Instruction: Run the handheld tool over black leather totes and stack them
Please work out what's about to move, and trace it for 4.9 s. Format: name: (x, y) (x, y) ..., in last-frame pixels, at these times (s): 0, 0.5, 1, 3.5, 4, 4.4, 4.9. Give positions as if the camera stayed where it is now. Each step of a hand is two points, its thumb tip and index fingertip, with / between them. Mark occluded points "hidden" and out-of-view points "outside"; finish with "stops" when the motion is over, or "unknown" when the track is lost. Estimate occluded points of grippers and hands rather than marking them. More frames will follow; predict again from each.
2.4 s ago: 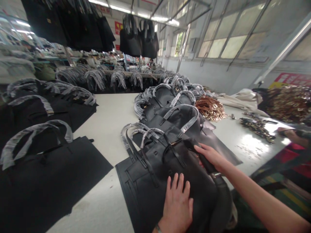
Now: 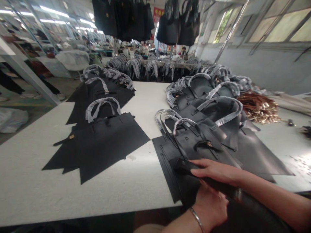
black handheld tool with hose: (202, 175) (194, 174) (194, 176) hidden hidden (253, 175) (249, 181)
black tote strap with gold clasp: (204, 143) (204, 143) (204, 143) hidden hidden hidden (204, 161)
left hand: (228, 203)/(223, 200) (226, 202)/(226, 195) (229, 198)/(234, 195) unknown
right hand: (189, 171)/(184, 163) (183, 172)/(178, 163) (184, 172)/(179, 159) unknown

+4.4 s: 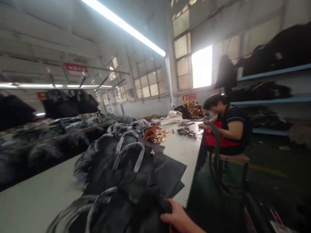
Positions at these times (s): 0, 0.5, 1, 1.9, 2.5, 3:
black handheld tool with hose: (163, 206) (169, 210) outside outside outside outside
right hand: (163, 195)/(164, 195) (162, 211)/(164, 195) outside outside/(156, 228) outside/(150, 224) outside

